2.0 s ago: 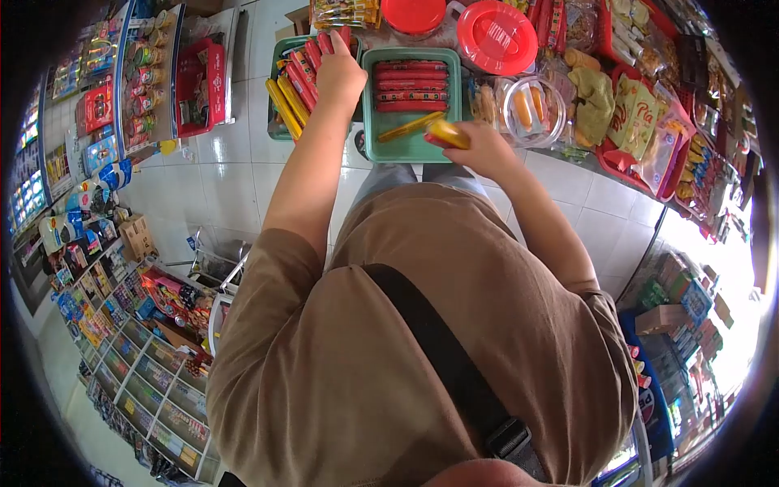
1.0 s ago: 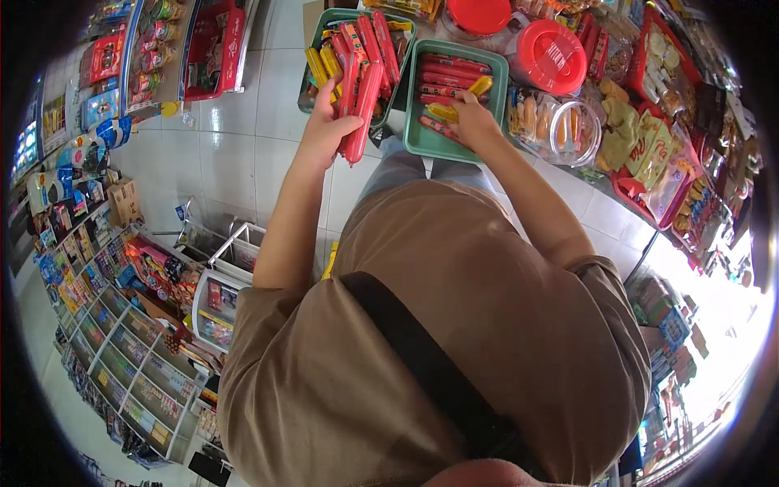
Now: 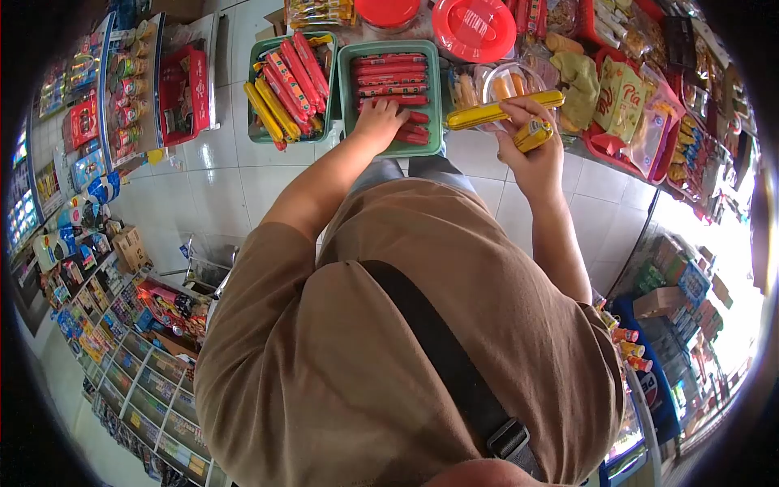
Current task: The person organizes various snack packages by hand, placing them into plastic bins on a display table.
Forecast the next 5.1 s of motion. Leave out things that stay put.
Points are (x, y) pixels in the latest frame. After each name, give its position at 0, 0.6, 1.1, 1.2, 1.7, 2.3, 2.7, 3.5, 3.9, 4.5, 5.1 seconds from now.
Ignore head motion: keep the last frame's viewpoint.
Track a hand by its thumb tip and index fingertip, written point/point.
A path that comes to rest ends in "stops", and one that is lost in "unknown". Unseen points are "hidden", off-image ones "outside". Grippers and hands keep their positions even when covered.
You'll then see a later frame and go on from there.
yellow sausage stick: (505, 110) (500, 99) (526, 121) (523, 121) (525, 114) (526, 106) (514, 100) (503, 95) (497, 91) (489, 93) (497, 106)
yellow sausage stick: (533, 134) (530, 129) (564, 154) (565, 154) (567, 149) (564, 143) (557, 135) (547, 129) (542, 123) (534, 125) (516, 131)
bunch of red sausage sticks: (407, 123) (405, 115) (407, 114) (408, 113) (408, 115) (406, 117) (407, 115) (403, 117) (407, 118) (410, 117) (394, 111)
red sausage stick: hidden hidden hidden hidden hidden hidden hidden hidden hidden (286, 90) (282, 71)
left hand: (394, 128)/(402, 110) (387, 124)/(393, 115) (383, 111)/(383, 107) (383, 107)/(382, 106) (384, 103)/(383, 102) (385, 100)/(391, 90) (388, 107)/(395, 96) (385, 97)/(389, 92) (392, 130)/(397, 125) (395, 127)/(399, 123) (297, 77)/(272, 74)
right hand: (501, 133)/(504, 107) (500, 124)/(502, 97) (562, 152)/(551, 104) (556, 151)/(546, 108) (555, 145)/(543, 112) (551, 137)/(542, 108) (542, 130)/(534, 102) (535, 124)/(527, 99) (529, 120)/(521, 93) (523, 119)/(514, 95) (519, 127)/(503, 89)

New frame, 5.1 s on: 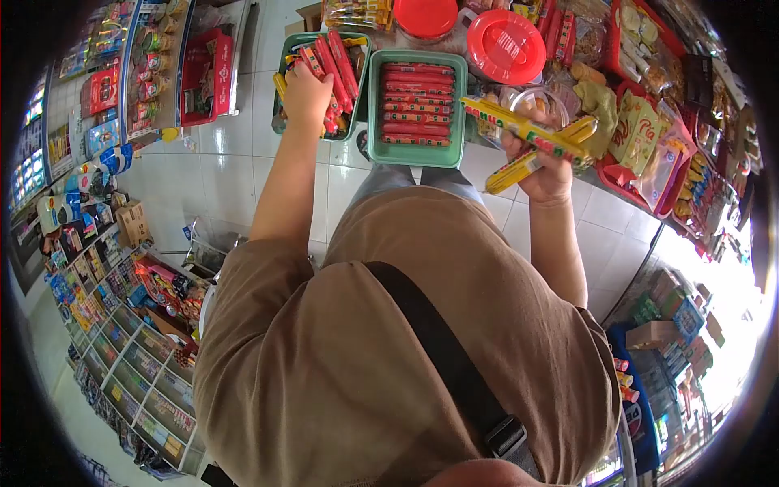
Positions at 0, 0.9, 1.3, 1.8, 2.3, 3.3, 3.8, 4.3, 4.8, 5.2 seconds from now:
yellow sausage stick: (526, 130) (529, 140) (534, 163) (507, 105) (449, 104) (434, 135) (409, 96) (423, 77) stops
yellow sausage stick: (539, 156) (540, 166) (567, 164) (538, 116) (459, 105) (459, 129) (435, 97) (426, 86) (442, 118) (451, 127)
red sausage stick: (314, 67) (429, 150) (407, 149) stops
red sausage stick: hidden hidden (326, 80) (326, 80) (314, 81) (439, 71) (423, 67) stops
red sausage stick: (343, 63) (343, 63) (343, 63) (343, 63) (343, 63) (343, 63) (343, 63) (343, 62) (378, 62) (439, 90)
left hand: (329, 75)/(304, 68) (410, 142)/(411, 144) (408, 117)/(402, 115) (302, 97)/(293, 98) (312, 83)/(295, 70) (415, 69)/(418, 66) (416, 71)/(413, 64) (335, 72)/(324, 69) (364, 82)/(364, 64) (414, 88)/(422, 82)
right hand: (543, 153)/(531, 115) (543, 155)/(526, 122) (542, 155)/(542, 139) (511, 105)/(513, 94) (448, 97)/(457, 96) (441, 116)/(442, 123) (428, 84)/(448, 91) (426, 73)/(438, 76) (435, 110)/(441, 104) (439, 124)/(442, 116)

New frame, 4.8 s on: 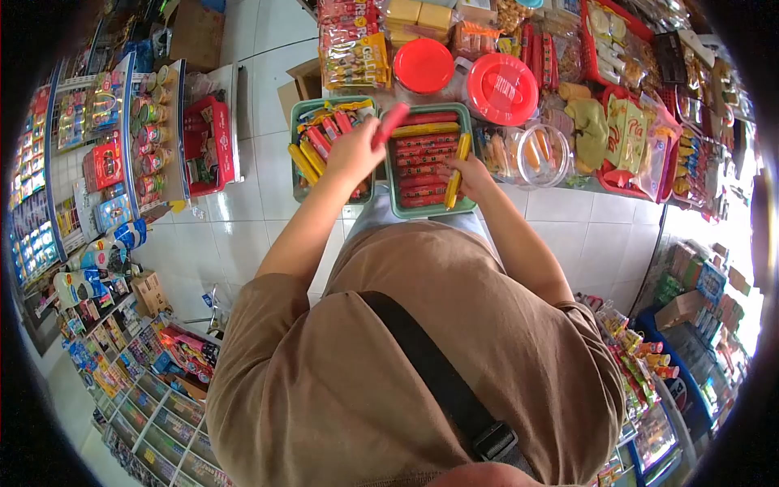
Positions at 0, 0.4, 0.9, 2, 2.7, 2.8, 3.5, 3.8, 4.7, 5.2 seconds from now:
yellow sausage stick: (458, 169) (467, 180) (441, 161) (425, 149) stops
red sausage stick: (389, 124) (446, 140) (439, 137) (424, 139) stops
red sausage stick: (320, 142) (320, 142) (320, 142) (322, 152) (416, 163) (416, 172) (404, 161) (434, 158) (427, 160) (427, 160)
yellow sausage stick: (303, 164) (303, 164) (303, 164) (304, 172) (307, 163) (316, 161) (403, 168) (433, 171) (424, 175) (424, 175)
red sausage stick: hidden (340, 145) (340, 145) (340, 145) (340, 145) (340, 145) (340, 145) (340, 145) (331, 142) (418, 182)
yellow sausage stick: hidden (324, 174) (324, 174) (324, 174) (324, 174) (324, 174) (324, 174) (324, 174) (313, 169) (357, 155)
left hand: (382, 147)/(378, 129) (424, 143)/(430, 135) (415, 143)/(414, 144) (310, 172)/(301, 169) (315, 166)/(305, 156) (321, 166)/(310, 153) (432, 173)/(435, 165) (425, 166)/(421, 156) (327, 178)/(323, 175) (361, 182)/(349, 166)
right hand: (447, 160)/(450, 153) (455, 175)/(456, 166) (444, 176)/(447, 161) (335, 173)/(340, 164) (448, 183)/(436, 160) (446, 180)/(435, 165) (445, 154)/(444, 149) (448, 173)/(445, 167) (344, 167)/(346, 146) (442, 182)/(431, 175)

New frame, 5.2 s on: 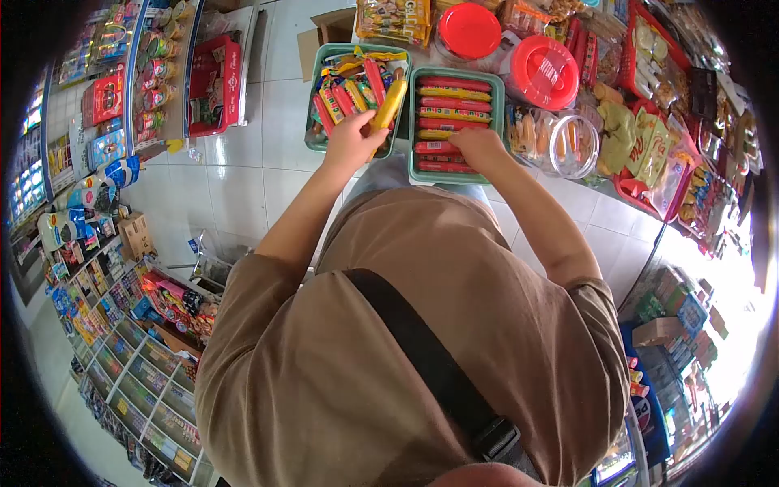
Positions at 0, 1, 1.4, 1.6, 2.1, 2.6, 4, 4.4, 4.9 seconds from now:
red sausage stick: (438, 147) (468, 149) (449, 146) stops
yellow sausage stick: (388, 105) (471, 162) (455, 159) stops
red sausage stick: (375, 80) (375, 80) (375, 80) (380, 94) (452, 147) (475, 173) (450, 169) stops
bunch of red sausage sticks: (583, 50) (583, 50) (583, 50) (583, 50) (583, 50) (583, 50) (619, 56) (571, 115) (471, 114)
left hand: (386, 134)/(375, 115) (455, 161)/(451, 159) (410, 118)/(403, 116) (388, 99)/(371, 100) (428, 155)/(421, 152) (458, 181)/(453, 174) (364, 154)/(352, 147) (351, 122)/(336, 127) (345, 124)/(335, 134)
right hand: (466, 151)/(456, 141) (484, 164)/(488, 156) (480, 160)/(480, 159) (481, 160)/(481, 160) (482, 160)/(481, 159) (493, 174)/(490, 167) (608, 57)/(627, 52) (566, 149)/(565, 103) (473, 147)/(487, 108)

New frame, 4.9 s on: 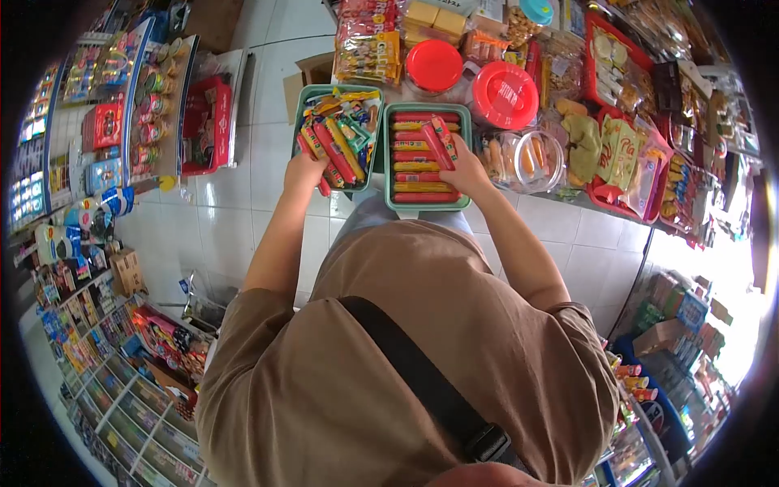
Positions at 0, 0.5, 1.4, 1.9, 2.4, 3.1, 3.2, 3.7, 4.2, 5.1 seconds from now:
bunch of red sausage sticks: (439, 142) (412, 113) (497, 155) (413, 135) (433, 125) (464, 147) (469, 152) (472, 168) (415, 166) (417, 157)
yellow sausage stick: (316, 146) (319, 149) (436, 115) (426, 123) stops
yellow sausage stick: (344, 147) (344, 147) (344, 147) (343, 144) (342, 142) (364, 122) (402, 119) (449, 144) (424, 145) (424, 145)
red sausage stick: (333, 152) (333, 152) (333, 152) (333, 152) (333, 152) (333, 152) (333, 152) (333, 152) (346, 141) (353, 139)
left hand: (326, 159)/(317, 170) (327, 164)/(322, 174) (412, 124)/(417, 118) (387, 105)/(380, 101) (347, 141)/(332, 145) (373, 120)/(357, 119) (407, 131)/(395, 120) (434, 144)/(436, 139) (345, 130)/(336, 130) (352, 161)/(343, 161)
right hand: (443, 173)/(453, 135) (440, 122)/(426, 102) (491, 180)/(498, 160) (431, 141)/(428, 135) (434, 141)/(444, 131) (451, 167)/(458, 162) (455, 173)/(462, 169) (464, 190)/(472, 183) (435, 158)/(431, 153) (439, 162)/(439, 158)

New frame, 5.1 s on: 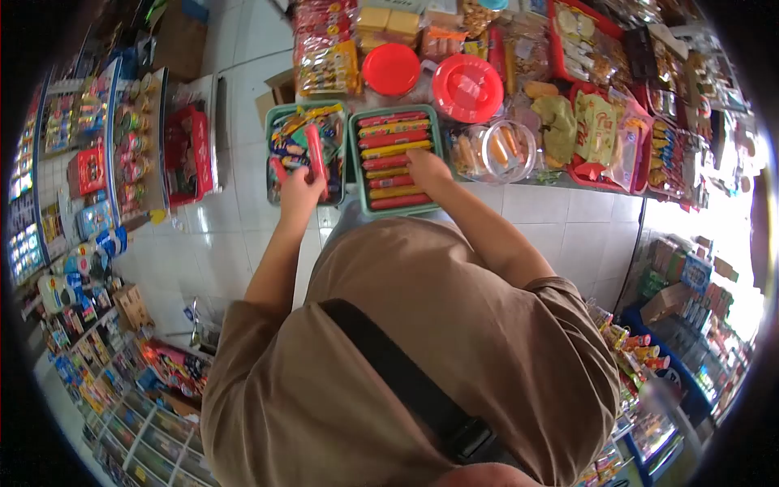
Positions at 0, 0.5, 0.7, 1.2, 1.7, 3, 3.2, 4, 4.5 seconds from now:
red sausage stick: (316, 158) (403, 188) (412, 189) (411, 196) (405, 190) (401, 190) (396, 181) (419, 175) (414, 188)
yellow sausage stick: hidden (539, 67) (539, 67) (520, 54) (522, 58) (410, 170) (400, 168) stops
red sausage stick: (497, 51) (497, 51) (497, 51) (497, 51) (497, 51) (497, 51) (497, 51) (493, 41) (496, 34)
left hand: (322, 178)/(313, 179) (376, 198)/(375, 187) (376, 199)/(374, 190) (387, 211)/(376, 199) (372, 201)/(377, 186) (395, 190)/(395, 184) (388, 187)/(386, 178) (390, 186)/(387, 186) (400, 201)/(392, 190)
right hand: (410, 165)/(409, 161) (443, 137)/(442, 125) (533, 83)/(534, 78) (517, 67)/(513, 69) (517, 68)/(525, 75) (417, 191)/(420, 182) (415, 179)/(412, 175) (481, 48)/(499, 46) (477, 54)/(504, 43)

